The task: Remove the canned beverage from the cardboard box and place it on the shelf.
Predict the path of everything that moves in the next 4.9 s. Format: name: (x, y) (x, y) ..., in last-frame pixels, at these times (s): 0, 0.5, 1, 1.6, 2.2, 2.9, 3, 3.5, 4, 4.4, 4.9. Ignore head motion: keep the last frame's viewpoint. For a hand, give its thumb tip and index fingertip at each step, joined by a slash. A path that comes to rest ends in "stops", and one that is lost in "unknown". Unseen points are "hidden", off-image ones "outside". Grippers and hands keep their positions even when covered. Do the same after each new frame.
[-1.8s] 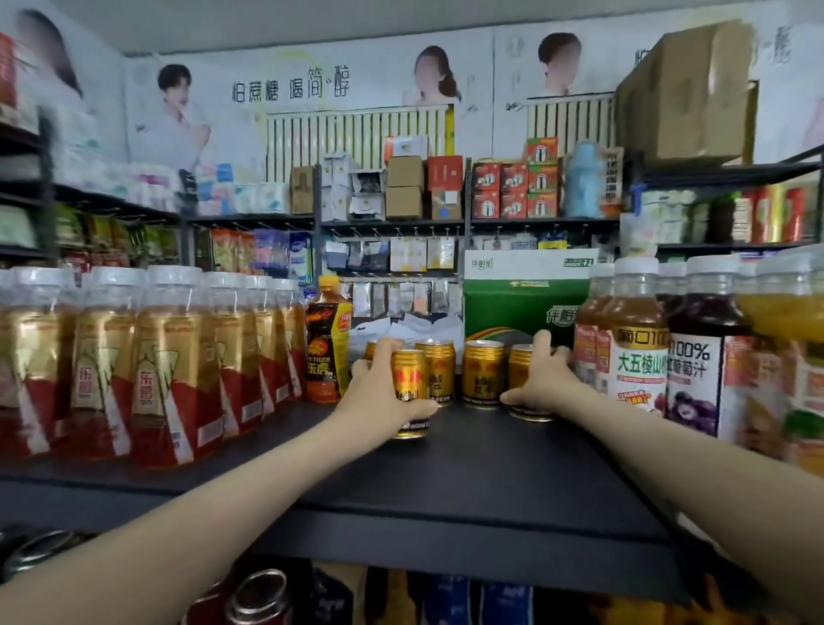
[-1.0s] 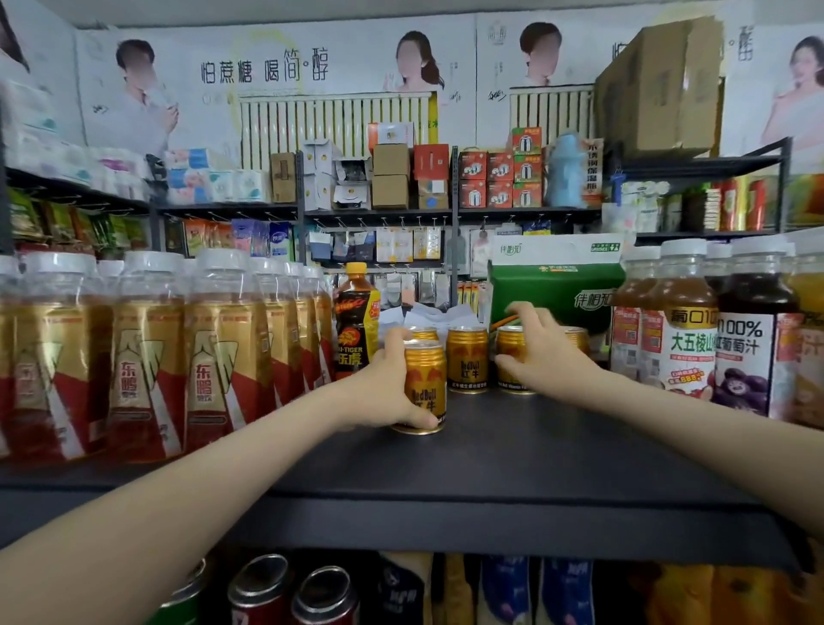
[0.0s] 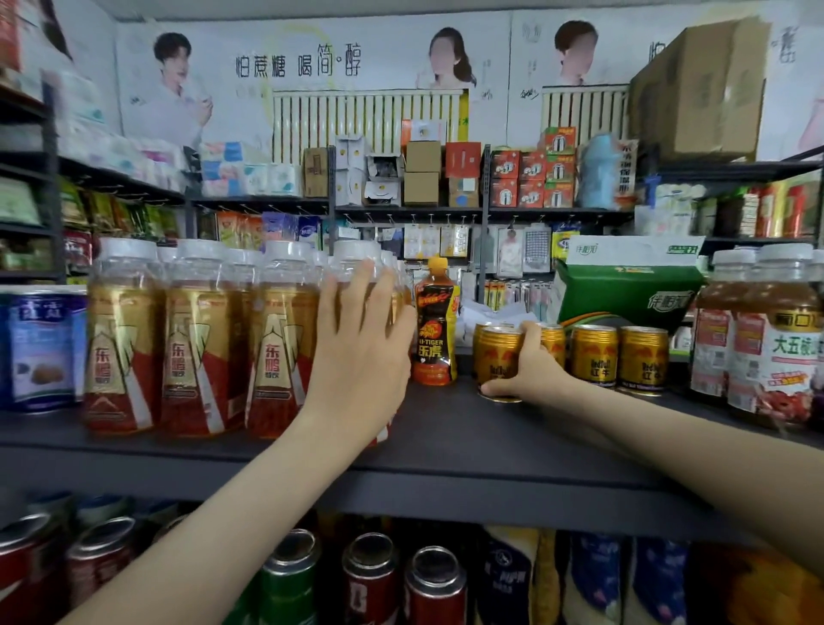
left hand: (389, 348)/(392, 321) (347, 417)/(368, 359) outside unknown
right hand: (477, 388)/(520, 322) (484, 409)/(474, 349) outside unknown

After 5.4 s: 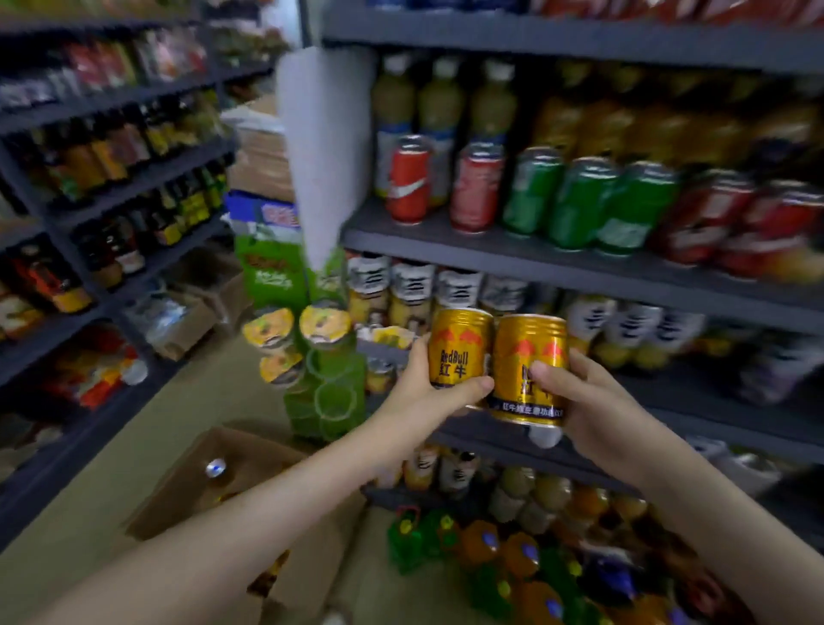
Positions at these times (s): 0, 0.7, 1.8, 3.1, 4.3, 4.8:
gold Red Bull can: (460, 350) outside outside outside outside outside
gold Red Bull can: (529, 369) outside outside outside outside outside
left hand: (486, 379)/(452, 332) outside outside outside outside outside
right hand: (524, 376)/(506, 348) outside outside outside outside outside

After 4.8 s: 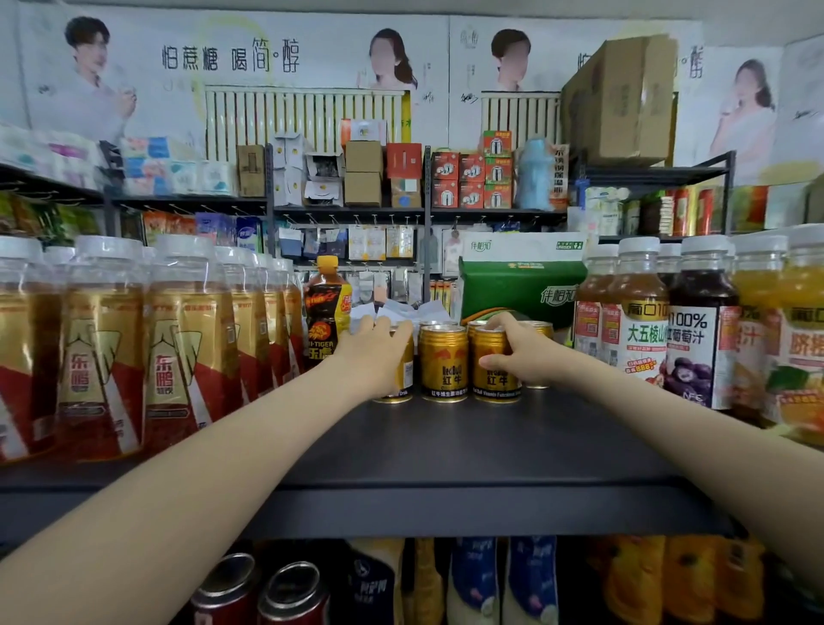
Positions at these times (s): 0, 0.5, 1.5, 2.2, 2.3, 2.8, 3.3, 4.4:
gold Red Bull can: (397, 365) (388, 350) stops
left hand: (400, 378)/(409, 320) (455, 367)/(459, 327) outside/(202, 588) unknown
right hand: (475, 359)/(482, 326) (483, 387)/(472, 319) outside/(220, 563) unknown

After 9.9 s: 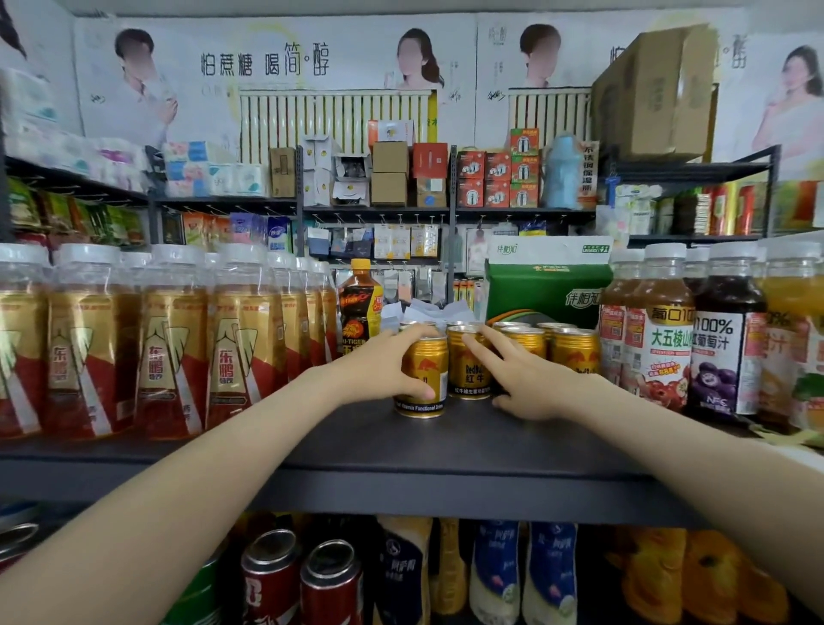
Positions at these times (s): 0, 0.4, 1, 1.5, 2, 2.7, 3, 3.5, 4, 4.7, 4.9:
left hand: (439, 391)/(441, 327) (443, 400)/(417, 313) outside outside unknown
right hand: (489, 393)/(463, 324) (479, 414)/(475, 336) outside outside outside outside outside outside outside outside outside

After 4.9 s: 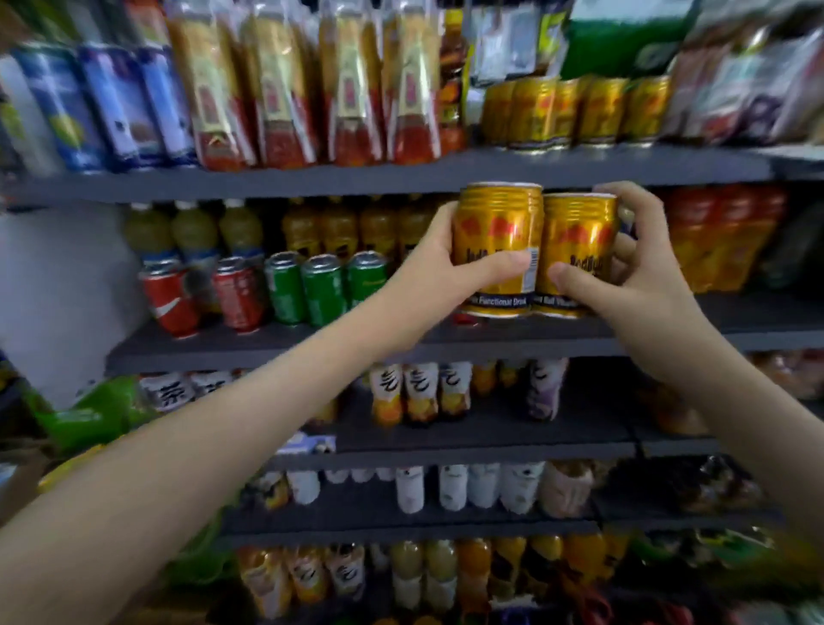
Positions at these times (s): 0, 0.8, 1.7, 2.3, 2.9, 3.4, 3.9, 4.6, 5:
gold Red Bull can: (497, 250) (621, 55) (601, 88) (594, 114) (590, 117) (591, 115) (608, 102) hidden hidden
gold Red Bull can: (574, 255) (699, 85) (704, 70) (695, 95) (647, 112) (633, 112) (645, 92) hidden hidden
left hand: (530, 257)/(492, 213) (668, 40)/(604, 6) (644, 85)/(584, 44) (615, 136)/(621, 67) (601, 133)/(610, 63) (603, 131)/(608, 64) (614, 115)/(605, 75) outside outside
right hand: (548, 267)/(593, 188) (679, 92)/(721, 38) (626, 41)/(629, 35) (678, 96)/(687, 76) (644, 112)/(658, 58) (621, 109)/(639, 75) (632, 98)/(655, 44) outside outside

